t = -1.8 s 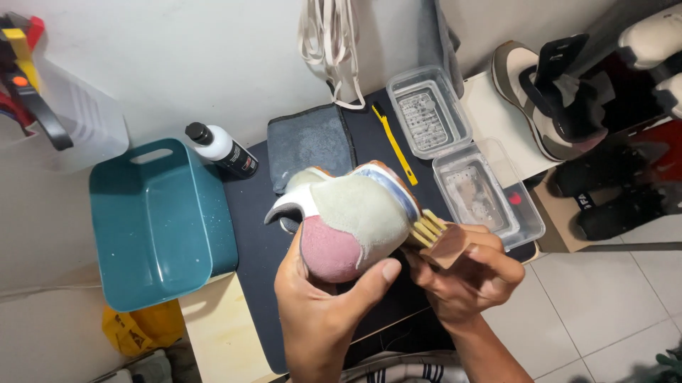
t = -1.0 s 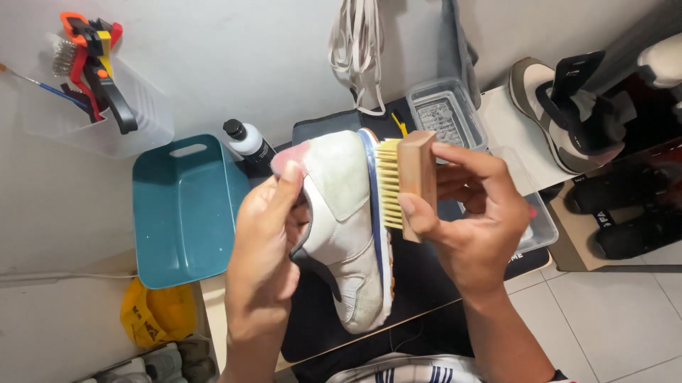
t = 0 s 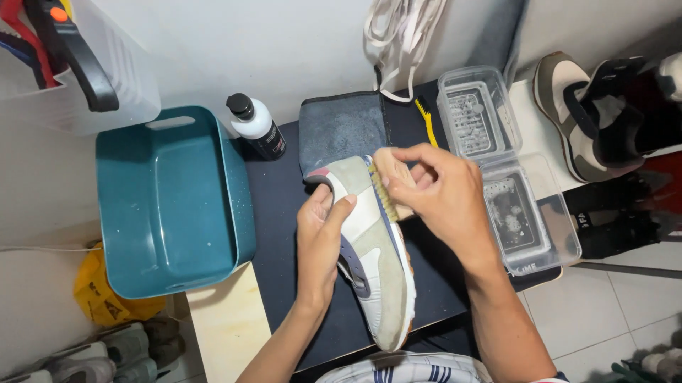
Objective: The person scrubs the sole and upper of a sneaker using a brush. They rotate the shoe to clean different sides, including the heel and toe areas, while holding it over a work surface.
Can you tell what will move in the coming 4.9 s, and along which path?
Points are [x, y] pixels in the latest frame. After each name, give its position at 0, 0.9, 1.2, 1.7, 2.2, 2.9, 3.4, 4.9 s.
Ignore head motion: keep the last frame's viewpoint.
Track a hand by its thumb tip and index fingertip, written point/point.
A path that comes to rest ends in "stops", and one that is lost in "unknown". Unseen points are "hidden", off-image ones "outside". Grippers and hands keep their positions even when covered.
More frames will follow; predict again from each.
white and gray sneaker with pink heel: [371, 245] [373, 246] [370, 244] [375, 250] [373, 248] [378, 248] [371, 252] [367, 205]
wooden scrub brush: [390, 183] [391, 183] [430, 293] [375, 145] [416, 255] [408, 214] [423, 317] [415, 292]
left hand: [358, 196]/[353, 174] [362, 201]/[360, 185] [362, 200]/[360, 192] [371, 205]/[348, 176] [359, 199]/[356, 185] [360, 199]/[355, 182] [358, 205]/[350, 191] [374, 177]/[341, 154]
right hand: [384, 183]/[395, 157] [390, 190]/[392, 162] [427, 296]/[430, 266] [366, 143]/[378, 125] [416, 261]/[415, 230] [408, 217]/[408, 179] [421, 316]/[429, 279] [412, 293]/[433, 264]

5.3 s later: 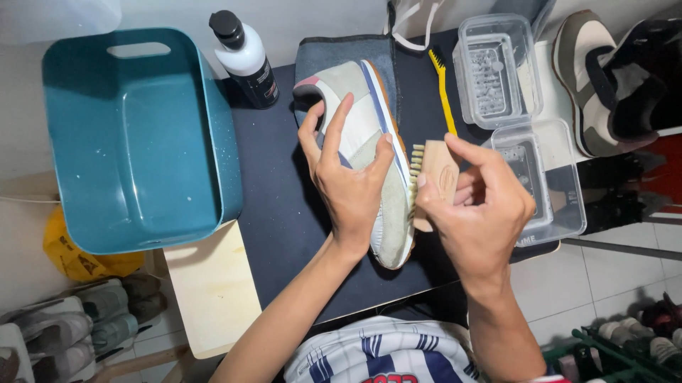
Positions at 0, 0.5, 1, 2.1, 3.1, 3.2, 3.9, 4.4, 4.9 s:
wooden scrub brush: [433, 184] [409, 277] [426, 171] [410, 136] [423, 179] [410, 142] [428, 196] [384, 68] [414, 152]
left hand: [381, 137]/[349, 99] [374, 132]/[345, 98] [376, 136]/[346, 100] [378, 137]/[348, 101] [377, 138]/[346, 101] [376, 140]/[338, 100] [379, 138]/[330, 95] [381, 143]/[331, 96] [377, 142]/[325, 94]
right hand: [430, 179]/[452, 140] [400, 276]/[431, 262] [433, 169]/[440, 123] [413, 134]/[413, 89] [424, 173]/[429, 128] [410, 139]/[409, 95] [415, 196]/[422, 151] [371, 59]/[385, 19] [403, 150]/[408, 111]

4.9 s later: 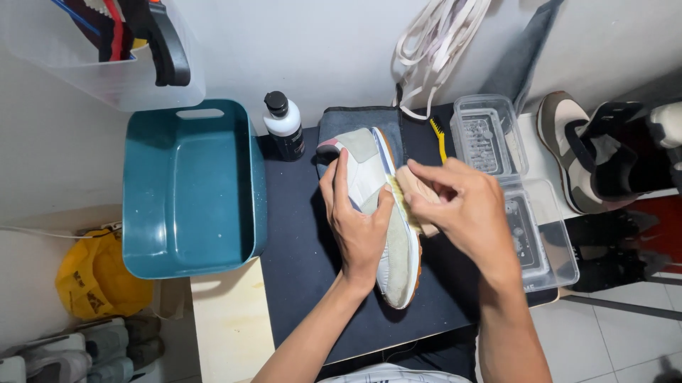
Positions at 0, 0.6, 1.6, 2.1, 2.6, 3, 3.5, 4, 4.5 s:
white and gray sneaker with pink heel: [378, 213] [379, 219] [457, 237] [454, 223] [392, 206] [398, 194] [407, 188] [402, 177] [407, 180]
wooden scrub brush: [416, 199] [433, 265] [541, 281] [535, 305] [451, 231] [465, 262] [478, 234] [462, 260] [492, 197]
left hand: [385, 190]/[344, 151] [375, 152]/[341, 128] [481, 342]/[405, 242] [479, 304]/[450, 249] [413, 285]/[403, 246] [426, 253]/[408, 213] [436, 235]/[415, 193] [438, 201]/[416, 177] [454, 218]/[440, 197]
right hand: [406, 198]/[411, 167] [432, 265]/[442, 223] [529, 288]/[593, 255] [521, 305]/[586, 282] [443, 228]/[466, 193] [456, 265]/[490, 246] [471, 234]/[509, 214] [451, 266]/[489, 259] [491, 189]/[530, 163]

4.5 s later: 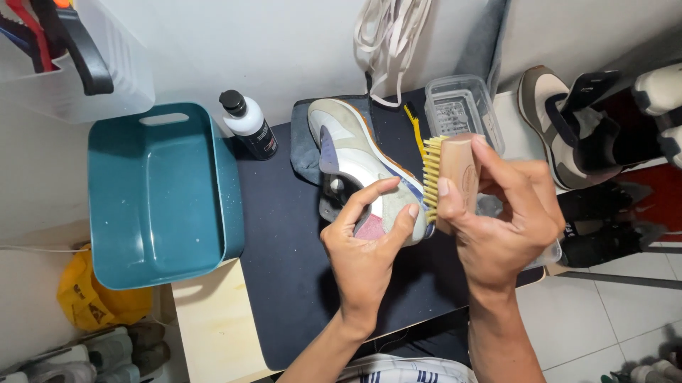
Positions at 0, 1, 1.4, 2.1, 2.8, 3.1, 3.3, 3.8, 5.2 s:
white and gray sneaker with pink heel: [362, 170] [357, 185] [351, 199] [356, 196] [343, 203] [348, 200] [347, 202] [346, 194] [339, 201]
wooden scrub brush: [451, 181] [422, 220] [377, 179] [409, 260] [382, 186] [386, 187] [383, 189] [404, 261] [362, 138]
left hand: [412, 205]/[397, 184] [401, 240]/[357, 205] [387, 267]/[346, 241] [390, 278]/[359, 251] [368, 258]/[313, 207] [332, 220]/[308, 209] [351, 187]/[309, 147] [356, 149]/[308, 103] [339, 160]/[302, 111]
right hand: [450, 172]/[484, 143] [420, 216]/[422, 177] [374, 180]/[374, 148] [404, 258]/[410, 229] [380, 182]/[392, 152] [378, 180]/[398, 149] [378, 183]/[397, 150] [392, 260]/[403, 228] [360, 131]/[368, 103]

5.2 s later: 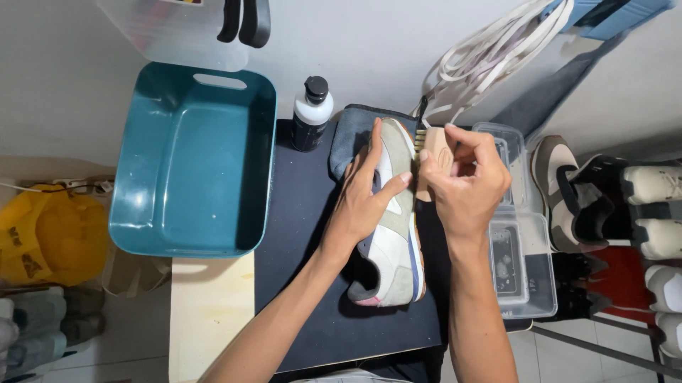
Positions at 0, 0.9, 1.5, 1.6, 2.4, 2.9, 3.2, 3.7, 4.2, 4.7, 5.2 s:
white and gray sneaker with pink heel: [391, 216] [397, 216] [395, 214] [395, 215] [401, 217] [399, 217] [399, 220] [403, 218] [400, 219] [393, 219] [425, 237]
wooden scrub brush: [430, 162] [431, 165] [431, 273] [427, 242] [414, 128] [442, 187] [405, 113] [414, 107] [433, 200] [447, 263] [517, 246]
left hand: [405, 177]/[377, 119] [414, 172]/[379, 116] [416, 172]/[381, 117] [416, 172]/[381, 117] [419, 173]/[386, 119] [416, 176]/[383, 120] [421, 175]/[384, 116] [423, 176]/[388, 119] [416, 175]/[380, 120] [404, 174]/[366, 125] [440, 236]/[414, 133]
right hand: [430, 154]/[449, 131] [426, 154]/[451, 132] [422, 265]/[441, 238] [424, 231]/[444, 207] [407, 126]/[405, 102] [439, 185]/[447, 155] [403, 105]/[403, 84] [412, 101]/[412, 67] [430, 197]/[445, 164] [451, 252]/[449, 225] [534, 245]/[556, 210]

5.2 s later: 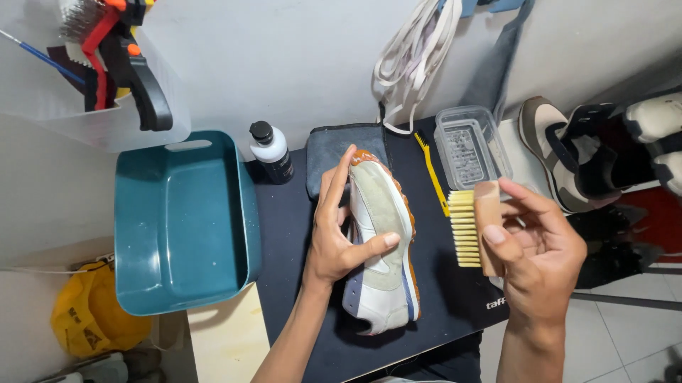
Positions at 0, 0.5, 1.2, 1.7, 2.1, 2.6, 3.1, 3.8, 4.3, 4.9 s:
white and gray sneaker with pink heel: [382, 243] [392, 253] [373, 236] [356, 240] [354, 249] [354, 259] [354, 261] [355, 258] [362, 269] [360, 274]
wooden scrub brush: [478, 229] [425, 182] [412, 256] [449, 277] [383, 259] [392, 208] [367, 263] [396, 225] [400, 184] [391, 200]
left hand: [392, 239]/[350, 149] [416, 245]/[365, 153] [378, 201]/[331, 142] [343, 194]/[339, 155] [343, 193]/[349, 157] [354, 201]/[364, 162] [353, 208]/[367, 166] [346, 205]/[362, 179] [361, 219]/[378, 184] [368, 235]/[385, 190]
right hand: [491, 225]/[508, 184] [407, 190]/[419, 129] [405, 257]/[421, 224] [452, 271]/[452, 240] [399, 275]/[392, 246] [403, 220]/[403, 194] [372, 282]/[363, 264] [404, 238]/[409, 215] [415, 186]/[409, 154] [399, 213]/[384, 184]

